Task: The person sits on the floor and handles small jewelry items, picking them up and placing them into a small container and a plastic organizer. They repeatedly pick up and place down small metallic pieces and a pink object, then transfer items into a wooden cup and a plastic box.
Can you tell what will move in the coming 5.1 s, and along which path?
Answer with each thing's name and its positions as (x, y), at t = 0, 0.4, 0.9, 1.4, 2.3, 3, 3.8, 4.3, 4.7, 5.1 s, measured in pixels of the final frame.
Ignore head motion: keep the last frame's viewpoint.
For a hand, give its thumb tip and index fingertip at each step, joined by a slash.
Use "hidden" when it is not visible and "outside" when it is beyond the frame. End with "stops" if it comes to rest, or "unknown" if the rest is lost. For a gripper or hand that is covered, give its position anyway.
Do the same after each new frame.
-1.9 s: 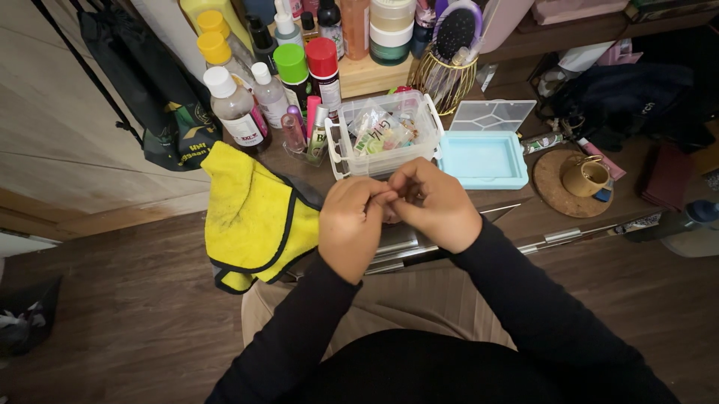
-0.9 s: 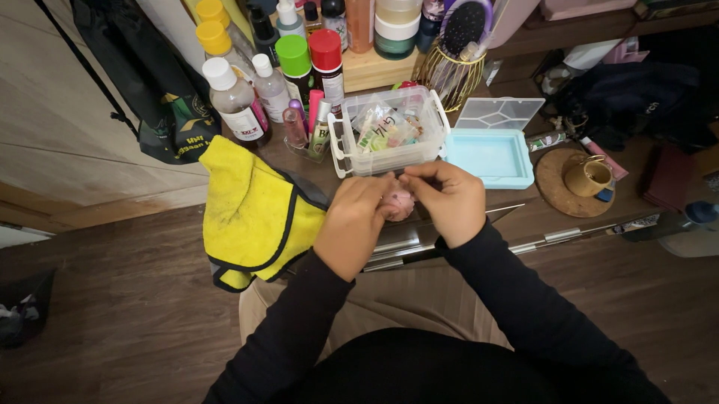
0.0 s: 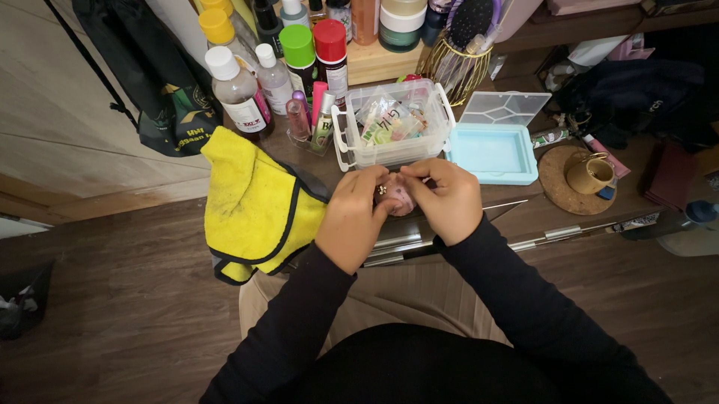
small clear jar of pins: hidden hidden hidden (365, 192) (348, 209) (357, 225) (356, 213) (352, 187) stops
left hand: (401, 203)/(386, 174) (401, 202)/(386, 174) (401, 202)/(385, 174) (390, 207)/(375, 168) (359, 224)/(341, 197) (371, 235)/(355, 211) (367, 227)/(351, 200) (367, 201)/(341, 178) (407, 203)/(408, 188) (408, 200)/(413, 193)
right hand: (407, 177)/(404, 171) (407, 176)/(404, 172) (418, 183)/(399, 185) (437, 181)/(410, 169) (366, 198)/(377, 200) (374, 206)/(388, 215) (377, 208)/(385, 198) (409, 193)/(404, 193) (412, 202)/(412, 199) (414, 204)/(411, 204)

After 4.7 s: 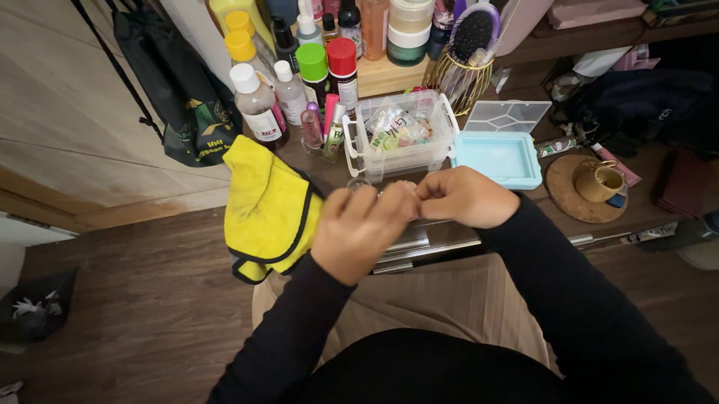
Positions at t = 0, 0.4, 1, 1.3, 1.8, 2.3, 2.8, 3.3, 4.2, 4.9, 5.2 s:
thin metal pin: (409, 196) (413, 194) (419, 192) (419, 193) (443, 166) (414, 186) (412, 188) hidden hidden hidden hidden
thin metal pin: hidden hidden hidden hidden hidden hidden hidden hidden (415, 207) (429, 181) (419, 187)
left hand: (409, 207)/(410, 192) (409, 203)/(415, 197) (419, 204)/(413, 197) (420, 204)/(414, 198) (404, 201)/(402, 196) (409, 220)/(406, 220) (407, 219)/(405, 219) (407, 218)/(403, 219) (420, 216)/(412, 211) (408, 215)/(405, 213) (406, 217)/(400, 218)
right hand: (415, 207)/(416, 205) (418, 209)/(415, 210) (420, 198)/(416, 187) (423, 197)/(419, 189) (442, 165)/(444, 159) (416, 180)/(416, 175) (413, 185)/(413, 180) (410, 188)/(411, 188) (419, 212)/(417, 203) (434, 180)/(433, 175) (425, 181)/(424, 177)

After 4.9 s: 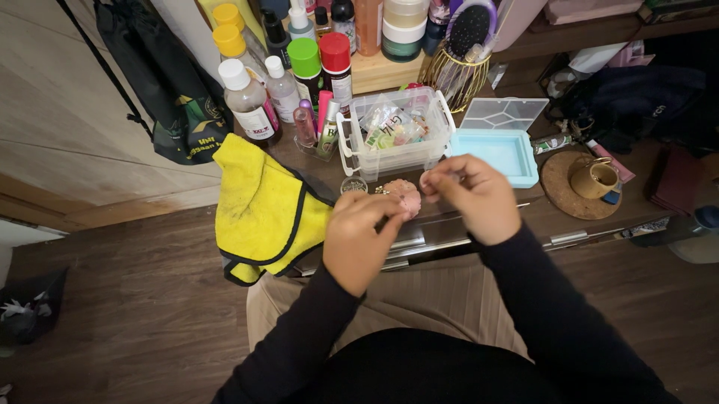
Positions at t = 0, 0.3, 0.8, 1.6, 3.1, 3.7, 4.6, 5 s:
small clear jar of pins: (354, 187) (354, 187) (354, 187) (354, 187) (354, 187) (354, 187) (356, 195) (403, 250)
thin metal pin: (428, 178) (417, 185) (415, 186) hidden hidden hidden hidden hidden
left hand: (407, 213)/(404, 211) (404, 215)/(398, 216) (401, 214)/(397, 214) (403, 215)/(398, 215) (404, 211)/(402, 211) (403, 212)/(402, 211) (366, 212)/(346, 191) (413, 274)/(407, 233)
right hand: (433, 177)/(432, 173) (423, 179)/(422, 174) (420, 183)/(419, 179) (427, 196)/(410, 189) (421, 192)/(421, 184) (432, 202)/(416, 200) (431, 202)/(422, 198) (406, 226)/(409, 234)

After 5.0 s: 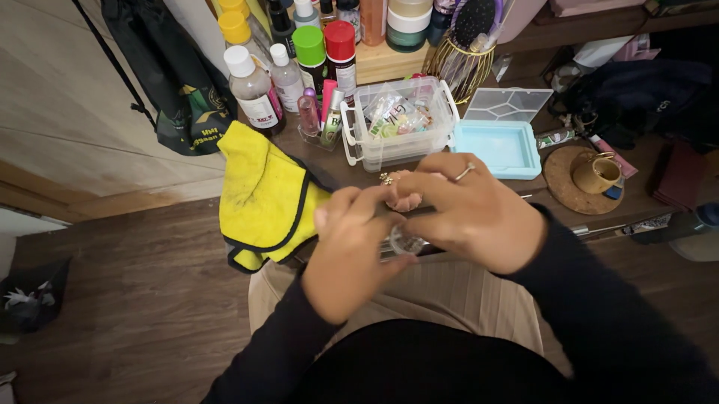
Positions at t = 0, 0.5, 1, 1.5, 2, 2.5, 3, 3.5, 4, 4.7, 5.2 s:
small clear jar of pins: (403, 239) (402, 251) (398, 250) (404, 253) (406, 256) (403, 253) (405, 237) (352, 184) (357, 177) stops
thin metal pin: hidden hidden hidden hidden hidden hidden (407, 223) (417, 188) (414, 187) (406, 192) (402, 189)
left hand: (412, 263)/(407, 223) (418, 268)/(419, 230) (414, 266)/(409, 232) (421, 272)/(415, 239) (425, 280)/(416, 244) (426, 274)/(413, 239) (411, 255)/(401, 223) (362, 199)/(342, 183) (374, 184)/(349, 169) (404, 194)/(401, 189) (392, 175)/(397, 188)
right hand: (406, 213)/(409, 222) (413, 232)/(427, 254) (408, 229)/(424, 243) (412, 234)/(429, 250) (418, 238)/(432, 254) (408, 252)/(421, 242) (410, 224)/(413, 224) (418, 191)/(419, 197) (415, 190)/(414, 192) (407, 195)/(402, 192) (409, 198)/(406, 186)

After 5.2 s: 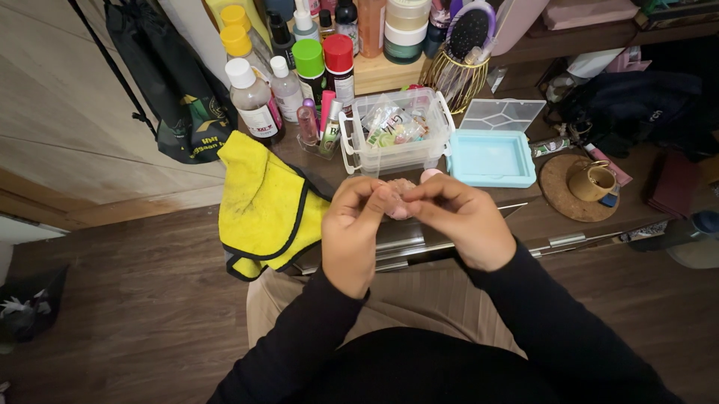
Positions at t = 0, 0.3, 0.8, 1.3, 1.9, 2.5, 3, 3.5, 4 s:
left hand: (390, 185)/(396, 198) (396, 187)/(399, 203) (386, 203)/(389, 207) (390, 207)/(387, 209) (388, 210)/(387, 212) (389, 209)/(387, 208) (392, 197)/(393, 199) (398, 200)/(396, 204) (393, 196)/(395, 202)
right hand: (407, 207)/(404, 196) (405, 208)/(409, 202) (427, 193)/(429, 191) (409, 192)/(418, 189) (402, 197)/(408, 189) (394, 196)/(395, 194) (404, 221)/(406, 206) (411, 199)/(428, 191) (407, 191)/(407, 186)

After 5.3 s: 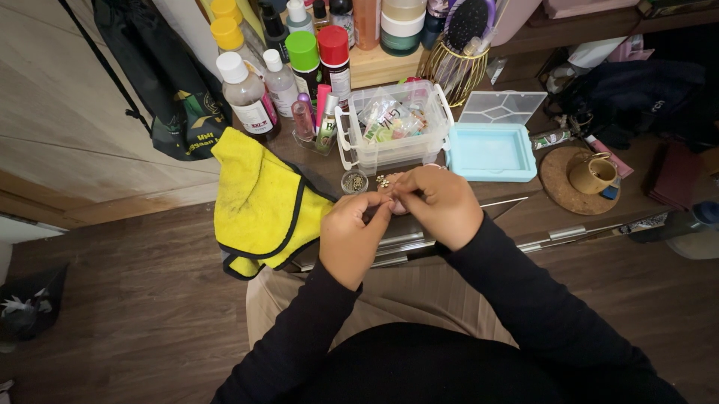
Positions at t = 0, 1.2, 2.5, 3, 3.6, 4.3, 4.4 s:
thin metal pin: (393, 195) (396, 199) (419, 193) (398, 170) (393, 173) hidden hidden
right hand: (396, 194)/(396, 192) (400, 205)/(399, 197) (419, 194)/(426, 174) (403, 168)/(400, 159) (395, 173)/(390, 166) (410, 186)/(388, 177) (413, 187)/(390, 178)

